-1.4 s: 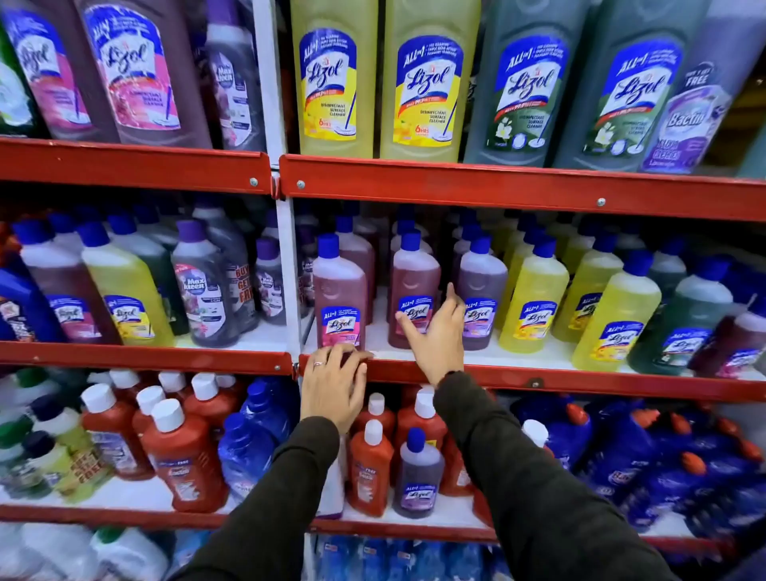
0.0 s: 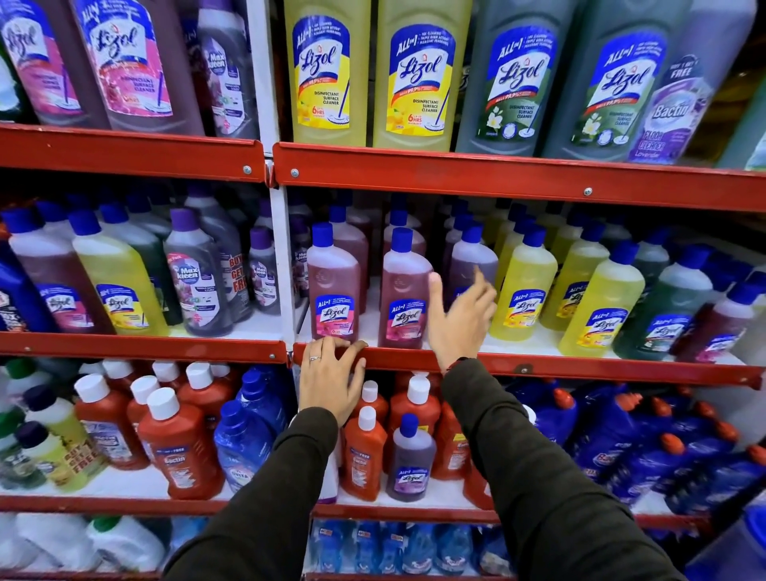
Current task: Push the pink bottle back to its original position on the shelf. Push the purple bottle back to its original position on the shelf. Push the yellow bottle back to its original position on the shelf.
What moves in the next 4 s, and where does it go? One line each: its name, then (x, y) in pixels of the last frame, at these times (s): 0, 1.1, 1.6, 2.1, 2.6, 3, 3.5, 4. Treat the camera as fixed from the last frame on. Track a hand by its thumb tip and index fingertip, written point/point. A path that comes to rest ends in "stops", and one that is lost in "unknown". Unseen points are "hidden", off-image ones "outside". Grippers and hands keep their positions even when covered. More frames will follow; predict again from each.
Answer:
purple Lizol bottle with blue cap: (472, 278) (472, 292) stops
yellow Lizol bottle with blue cap: (525, 287) (525, 287) (525, 287) (526, 284) (533, 293) (540, 297) (550, 300) (555, 300)
left hand: (358, 361)/(353, 349) (368, 372)/(358, 348) (370, 369)/(357, 349) (368, 371)/(357, 351) (368, 371)/(357, 350) (371, 368)/(357, 348) (548, 351)/(524, 308) (549, 298)/(511, 286)
right hand: (436, 275)/(479, 272) (448, 293)/(497, 281) (474, 287)/(515, 278) (499, 289)/(556, 289) (504, 306)/(551, 299) (505, 308)/(549, 298) (574, 308)/(569, 302) (576, 309)/(552, 305)

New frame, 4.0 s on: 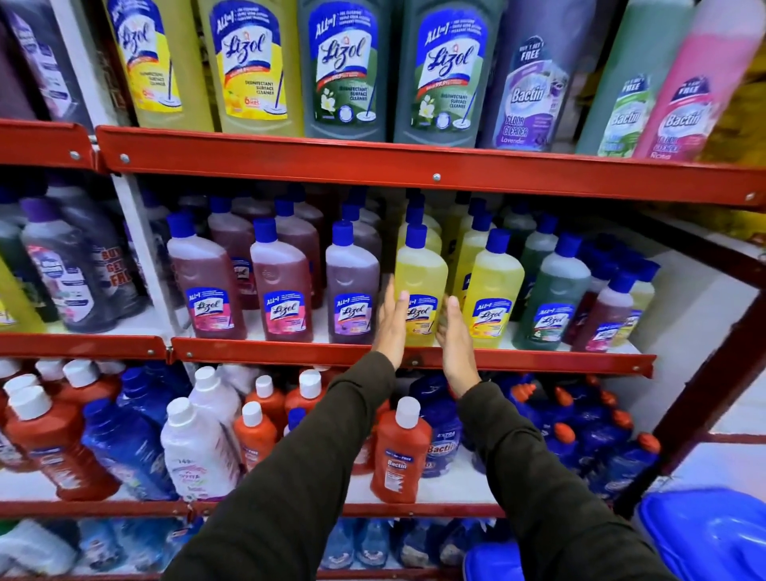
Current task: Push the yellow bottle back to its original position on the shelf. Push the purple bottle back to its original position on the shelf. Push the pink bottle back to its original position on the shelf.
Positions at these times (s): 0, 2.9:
yellow Lizol bottle with blue cap: (419, 290) (392, 291)
left hand: (411, 288)/(395, 276) (242, 279)/(244, 261)
right hand: (447, 299)/(428, 296) (282, 291)/(295, 277)

